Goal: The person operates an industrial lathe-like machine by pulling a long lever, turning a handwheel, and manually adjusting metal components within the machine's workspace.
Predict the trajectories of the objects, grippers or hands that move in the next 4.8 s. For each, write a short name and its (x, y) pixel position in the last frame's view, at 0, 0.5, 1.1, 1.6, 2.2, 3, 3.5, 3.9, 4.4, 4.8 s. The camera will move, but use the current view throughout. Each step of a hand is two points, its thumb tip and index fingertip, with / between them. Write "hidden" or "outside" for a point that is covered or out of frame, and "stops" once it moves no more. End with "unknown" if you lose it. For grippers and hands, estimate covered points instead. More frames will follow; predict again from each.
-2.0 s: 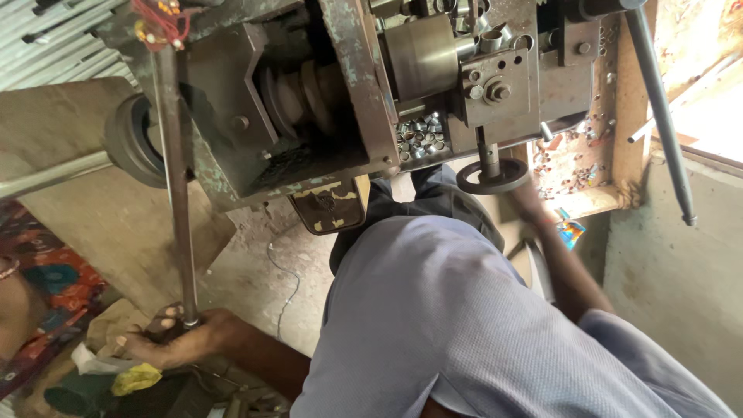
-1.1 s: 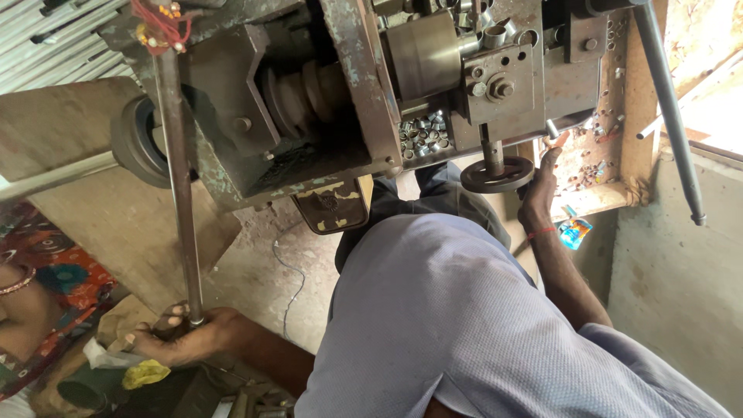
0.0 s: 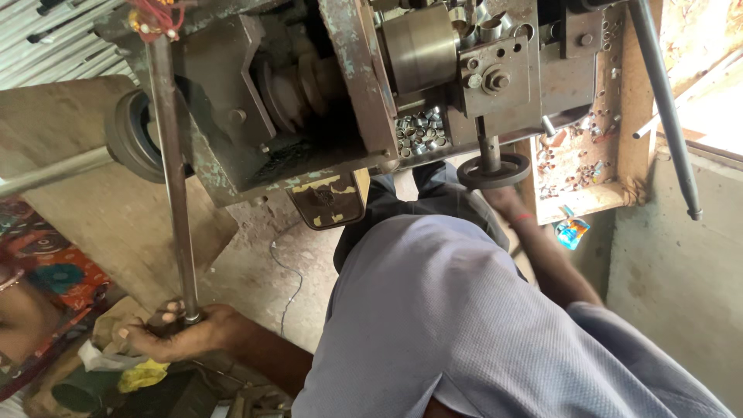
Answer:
left hand: (163, 318)/(125, 324) (192, 306)/(151, 333) (171, 309)/(132, 331) (163, 323)/(130, 325) (157, 327)/(128, 321) (166, 313)/(132, 328) (136, 338)/(121, 323) (166, 317)/(128, 331) (165, 320)/(131, 330) (161, 319)/(124, 330)
right hand: (477, 174)/(470, 168) (476, 172)/(476, 162) (476, 180)/(472, 180) (561, 142)/(510, 157) (551, 130)/(494, 146) (489, 196)/(478, 185) (463, 187)/(464, 186) (473, 184)/(472, 185) (560, 138)/(508, 155) (554, 130)/(497, 149)

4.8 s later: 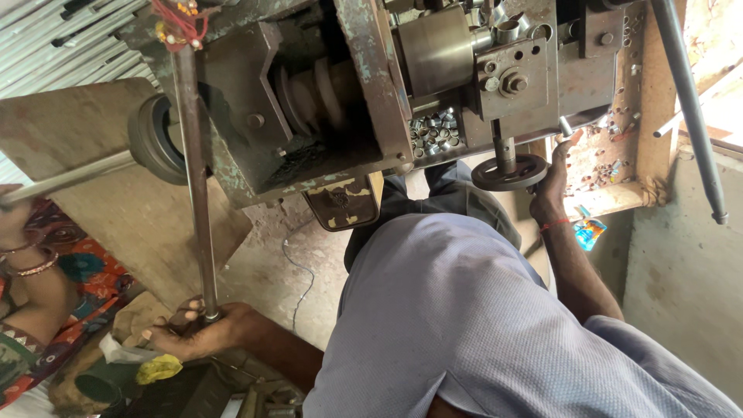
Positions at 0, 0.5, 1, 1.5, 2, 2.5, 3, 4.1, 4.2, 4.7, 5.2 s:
left hand: (180, 316)/(146, 326) (180, 321)/(150, 324) (198, 305)/(161, 331) (178, 319)/(146, 325) (169, 333)/(145, 324) (174, 330)/(142, 325) (174, 325)/(144, 324) (208, 304)/(170, 332) (206, 304)/(167, 333) (182, 307)/(148, 329) (189, 306)/(156, 330)
right hand: (571, 130)/(512, 149) (489, 178)/(489, 174) (486, 192)/(486, 189) (494, 188)/(486, 185) (535, 171)/(512, 175) (574, 139)/(519, 153) (576, 144)/(526, 162) (496, 171)/(494, 157) (489, 175)/(486, 166) (496, 180)/(491, 178) (575, 146)/(529, 166)

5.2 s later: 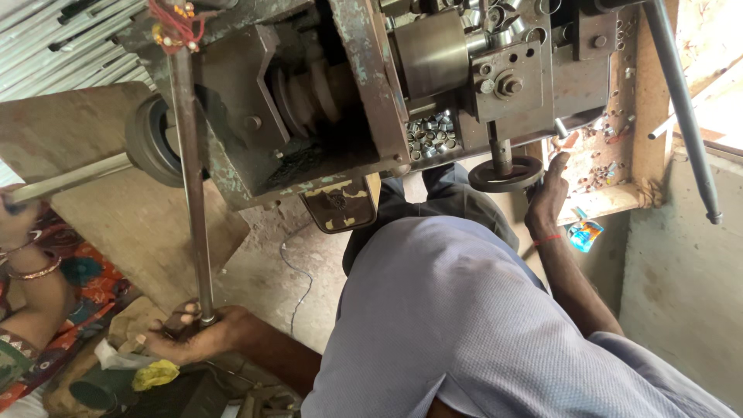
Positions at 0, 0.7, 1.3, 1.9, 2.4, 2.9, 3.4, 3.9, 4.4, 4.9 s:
left hand: (185, 310)/(152, 334) (180, 311)/(145, 333) (180, 317)/(142, 332) (198, 307)/(159, 338) (183, 312)/(149, 335) (175, 324)/(148, 330) (170, 331)/(141, 328) (177, 323)/(146, 330) (188, 310)/(149, 334) (187, 310)/(149, 338)
right hand: (571, 148)/(525, 168) (565, 137)/(508, 152) (485, 181)/(477, 179) (492, 173)/(487, 158) (495, 180)/(491, 179) (570, 146)/(524, 162) (567, 137)/(512, 152) (522, 164)/(495, 170) (495, 199)/(483, 190) (475, 186)/(480, 184)

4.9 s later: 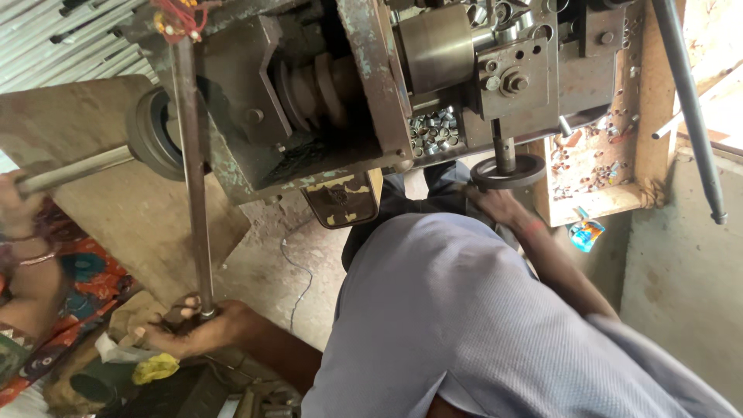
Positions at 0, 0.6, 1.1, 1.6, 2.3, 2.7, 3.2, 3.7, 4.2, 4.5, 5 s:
left hand: (187, 303)/(150, 331) (174, 323)/(142, 323) (184, 304)/(148, 327) (181, 311)/(147, 326) (170, 332)/(146, 325) (187, 305)/(151, 332) (177, 317)/(152, 326) (183, 313)/(144, 327) (184, 317)/(148, 325) (169, 327)/(139, 321) (188, 301)/(148, 330)
right hand: (478, 183)/(483, 181) (545, 159)/(514, 168) (578, 140)/(520, 155) (567, 143)/(517, 155) (484, 191)/(482, 191) (482, 189)/(475, 179) (509, 175)/(493, 182) (574, 140)/(523, 160) (566, 131)/(510, 146) (536, 158)/(507, 164) (501, 190)/(494, 183)

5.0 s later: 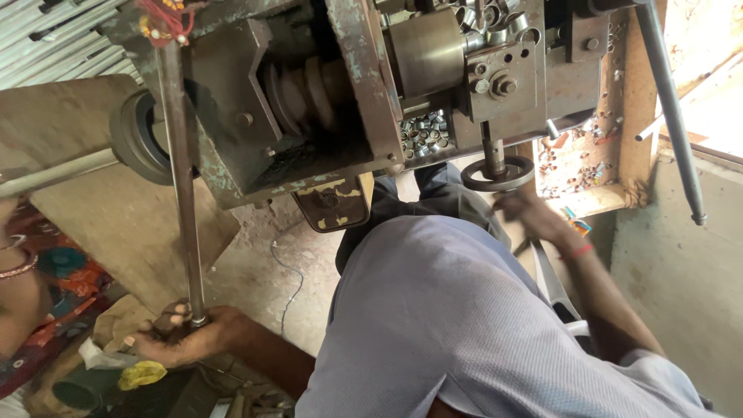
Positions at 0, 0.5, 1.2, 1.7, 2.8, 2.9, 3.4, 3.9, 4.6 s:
left hand: (176, 307)/(134, 338) (171, 310)/(132, 335) (170, 313)/(135, 336) (173, 309)/(133, 336) (178, 308)/(138, 336) (175, 306)/(135, 334) (173, 309)/(135, 336) (168, 317)/(133, 330) (158, 342)/(129, 328)
right hand: (491, 192)/(484, 185) (469, 184)/(469, 177) (553, 159)/(514, 165) (566, 139)/(507, 158) (501, 180)/(491, 182) (488, 191)/(478, 192) (475, 187)/(471, 176) (504, 173)/(485, 176) (561, 138)/(507, 154)

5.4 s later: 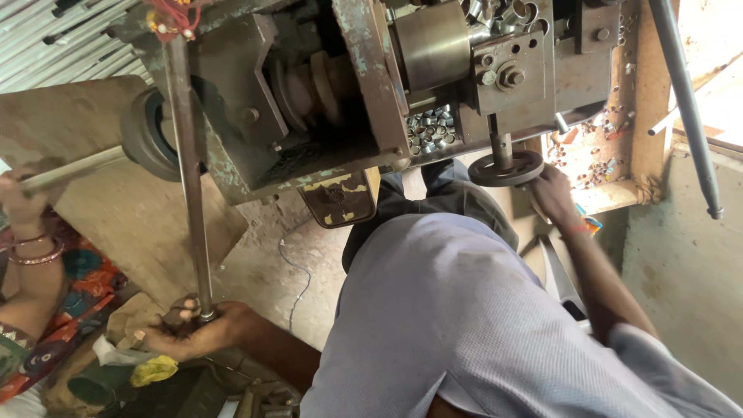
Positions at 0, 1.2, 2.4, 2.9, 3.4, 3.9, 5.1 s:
left hand: (181, 313)/(144, 328) (182, 315)/(143, 330) (178, 306)/(144, 333) (184, 310)/(144, 331) (185, 304)/(146, 334) (188, 309)/(148, 330) (163, 340)/(138, 320)
right hand: (507, 171)/(498, 166) (528, 161)/(505, 172) (521, 159)/(495, 170) (493, 189)/(485, 188) (477, 187)/(477, 178) (513, 168)/(499, 171) (492, 169)/(479, 178)

